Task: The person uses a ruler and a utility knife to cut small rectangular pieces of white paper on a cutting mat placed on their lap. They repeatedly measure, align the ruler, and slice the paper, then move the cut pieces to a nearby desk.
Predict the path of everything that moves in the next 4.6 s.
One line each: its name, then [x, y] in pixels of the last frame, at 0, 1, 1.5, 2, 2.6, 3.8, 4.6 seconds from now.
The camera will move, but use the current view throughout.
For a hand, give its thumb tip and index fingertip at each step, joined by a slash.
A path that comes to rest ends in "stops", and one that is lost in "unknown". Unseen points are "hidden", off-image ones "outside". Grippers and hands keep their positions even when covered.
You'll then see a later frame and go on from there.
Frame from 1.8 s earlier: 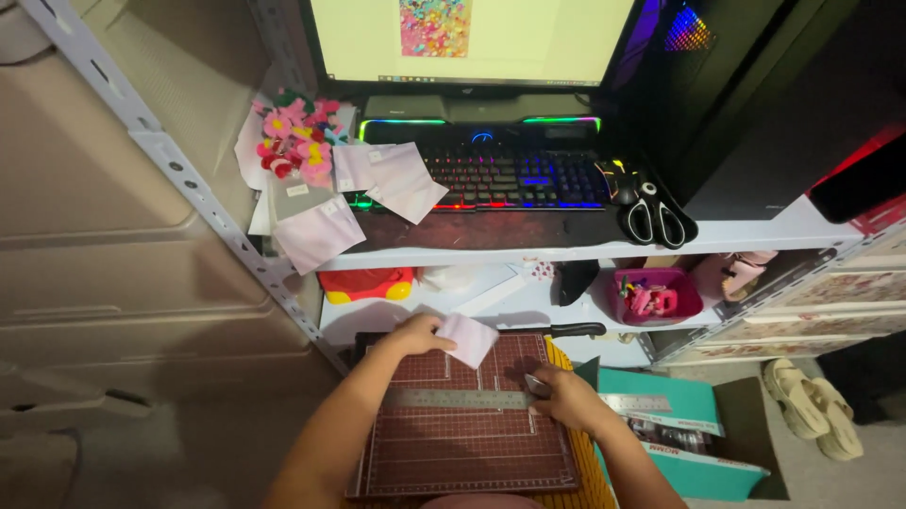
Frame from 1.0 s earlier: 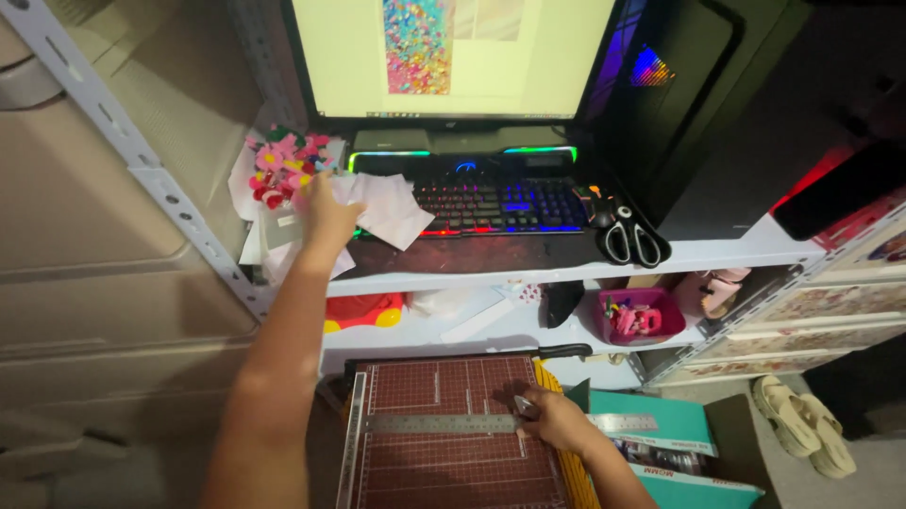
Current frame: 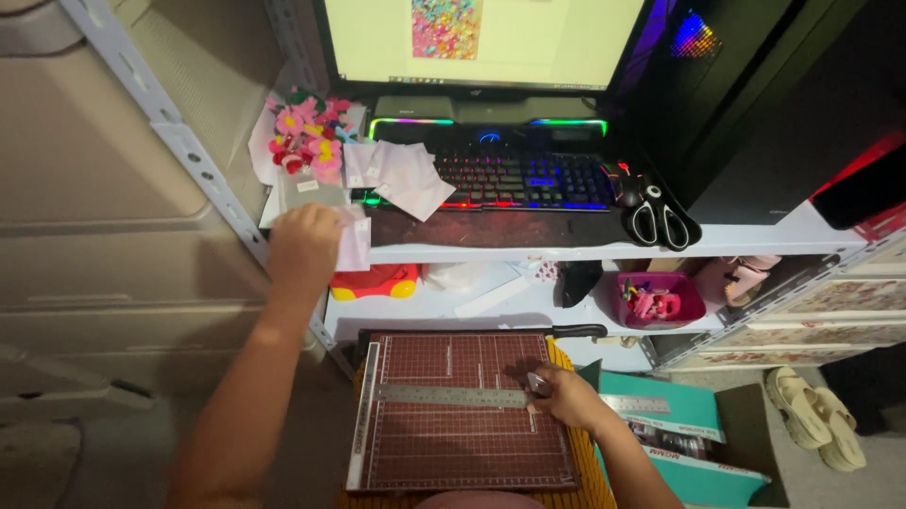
steel ruler: [524, 399] [523, 399] [523, 398] [526, 398] [526, 397] [524, 361] [525, 358]
utility knife: [538, 383] [539, 382] [538, 381] [541, 381] [540, 381] [564, 365] [562, 362]
pale pink-white paper card: [337, 243] [325, 210] [326, 206] [318, 199] [320, 204] [469, 407] [470, 391]
left hand: [333, 227]/[333, 228] [307, 196]/[312, 212] [348, 238]/[303, 186] [333, 229]/[304, 174] [294, 194]/[292, 174] [465, 421]/[460, 397] [483, 418]/[476, 386]
right hand: [529, 407]/[533, 393] [531, 408]/[525, 380] [530, 408]/[529, 383] [530, 407]/[537, 391] [532, 407]/[536, 389] [538, 370]/[565, 359] [536, 365]/[565, 352]

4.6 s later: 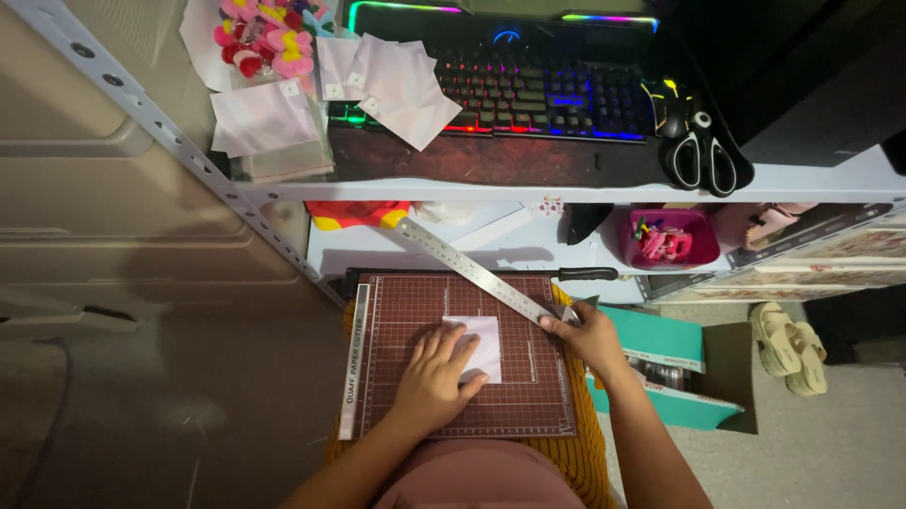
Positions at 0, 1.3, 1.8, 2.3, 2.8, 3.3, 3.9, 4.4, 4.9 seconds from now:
steel ruler: [529, 308] [525, 311] [526, 312] [527, 312] [527, 312] [527, 313] [527, 313] [527, 313] [525, 327]
left hand: [484, 376]/[476, 338] [488, 375]/[479, 339] [488, 375]/[480, 340] [488, 375]/[479, 339] [488, 376]/[480, 340] [489, 376]/[480, 339] [489, 376]/[480, 340] [489, 377]/[479, 341] [464, 377]/[472, 356]
right hand: [542, 319]/[573, 302] [541, 323]/[563, 329] [541, 323]/[565, 331] [540, 323]/[561, 330] [540, 323]/[559, 325] [540, 323]/[562, 331] [540, 323]/[561, 318] [539, 323]/[558, 324] [539, 331]/[566, 335]

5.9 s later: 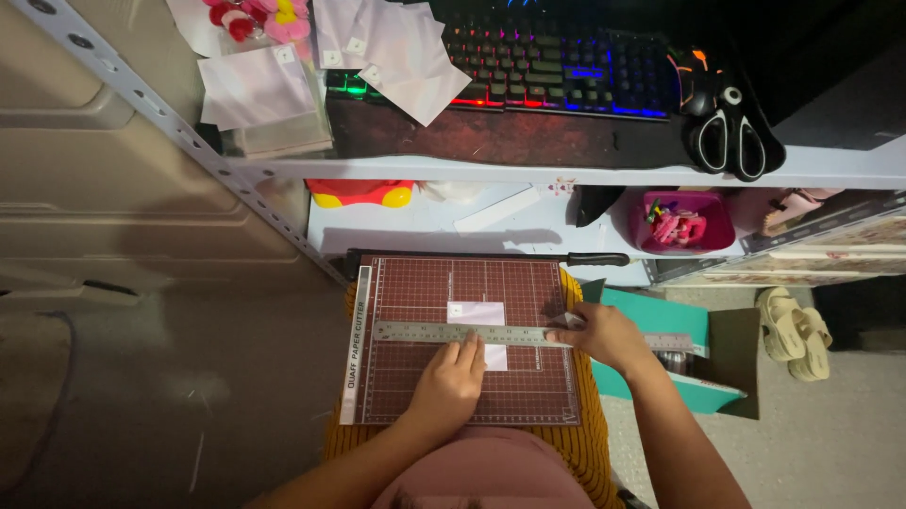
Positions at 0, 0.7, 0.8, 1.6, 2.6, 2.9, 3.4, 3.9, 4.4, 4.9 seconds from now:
utility knife: [573, 320] [573, 317] [574, 317] [574, 316] [574, 311] [574, 311] [574, 311] [572, 311] [501, 309] [483, 314]
right hand: [547, 338]/[573, 330] [546, 335]/[582, 333] [547, 335]/[582, 334] [547, 333]/[581, 332] [545, 331]/[580, 330] [544, 332]/[575, 328] [545, 332]/[574, 328] [544, 332]/[579, 331] [498, 320]/[496, 315] [479, 318]/[480, 315]

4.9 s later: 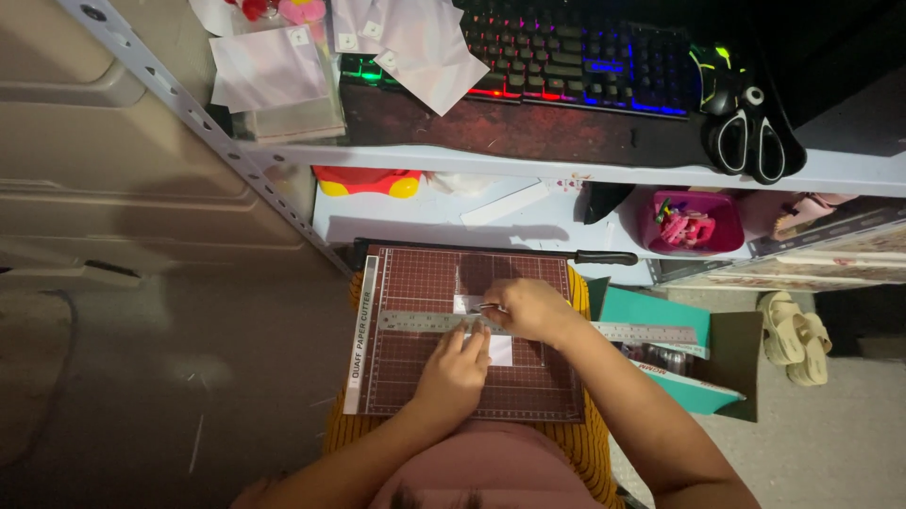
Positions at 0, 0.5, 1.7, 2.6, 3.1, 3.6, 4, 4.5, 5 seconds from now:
steel ruler: [538, 328] [538, 329] [539, 329] [531, 293] [529, 293] [530, 309] [530, 310] [531, 312] [539, 308]
utility knife: [490, 308] [495, 308] [542, 313] [530, 284] [528, 281] [530, 295] [531, 295] [531, 297] [574, 295]
pale pink-white paper card: [483, 331] [483, 332] [484, 331] [483, 338] [484, 358] [442, 190] outside [402, 4] [402, 4]
pale pink-white paper card: [269, 68] [269, 68] [269, 68] [269, 68] [269, 68] [269, 68] [269, 68] [275, 66] [443, 236]
left hand: [481, 357]/[487, 332] [476, 357]/[486, 332] [509, 403]/[489, 348] [510, 437]/[497, 363] [494, 431]/[493, 364] [454, 296]/[448, 287] [441, 53]/[425, 17] [290, 100]/[250, 37] [437, 216]/[432, 156]
right hand: [485, 312]/[487, 309] [495, 316]/[480, 305] [528, 338]/[540, 309] [511, 300]/[534, 281] [509, 304]/[524, 277] [509, 318]/[527, 289] [512, 317]/[532, 287] [511, 322]/[534, 300] [550, 314]/[578, 289]

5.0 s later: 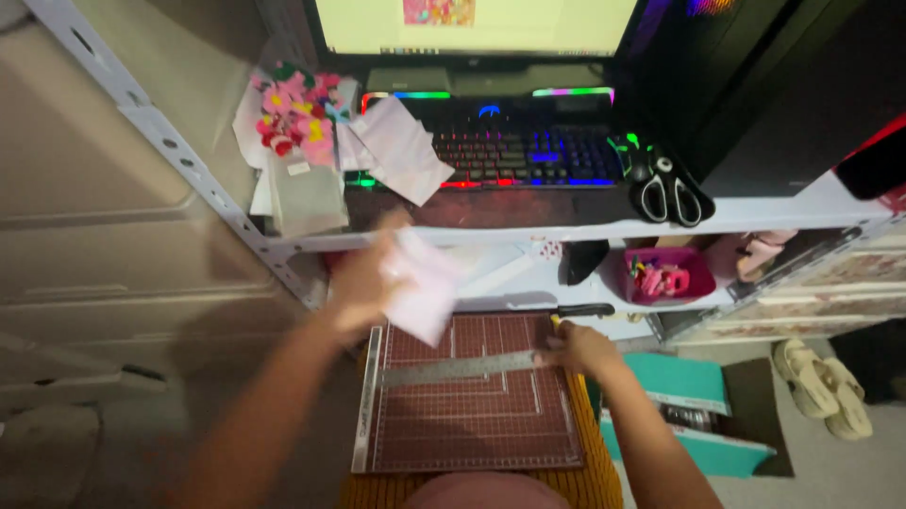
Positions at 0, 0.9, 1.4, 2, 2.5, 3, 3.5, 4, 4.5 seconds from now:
steel ruler: [527, 359] [527, 335] [521, 345] stops
pale pink-white paper card: [420, 287] [470, 382] [477, 388] stops
left hand: [414, 272]/[408, 230] [475, 406]/[480, 382] [487, 408]/[488, 378] [486, 406]/[487, 373] [487, 405]/[488, 374] [486, 407]/[489, 374] [486, 412]/[494, 374] [495, 409]/[502, 369] [498, 409]/[501, 370]
right hand: [536, 363]/[560, 339] [544, 341]/[574, 333] [533, 347]/[556, 345] stops

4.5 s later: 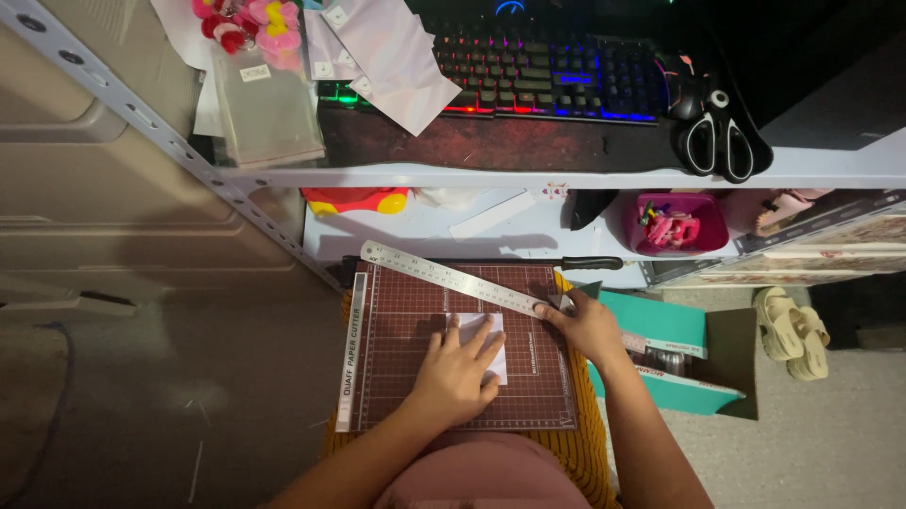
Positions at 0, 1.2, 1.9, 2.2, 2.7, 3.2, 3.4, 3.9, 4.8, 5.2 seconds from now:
steel ruler: [524, 304] [525, 304] [520, 308] [513, 323] [516, 337] [528, 340] stops
utility knife: [566, 301] [567, 303] [566, 304] [563, 313] [566, 321] [576, 323] stops
left hand: [499, 377]/[503, 333] [499, 379]/[503, 333] [501, 381]/[496, 338] [503, 380]/[490, 350] [502, 383]/[491, 352] [506, 382]/[490, 355] [505, 382]/[491, 363] stops
right hand: [537, 307]/[559, 305] [539, 307]/[562, 306] [536, 311]/[561, 307] [535, 325]/[560, 307] [539, 338]/[560, 312] [549, 340]/[575, 314] [550, 341]/[578, 332] stops

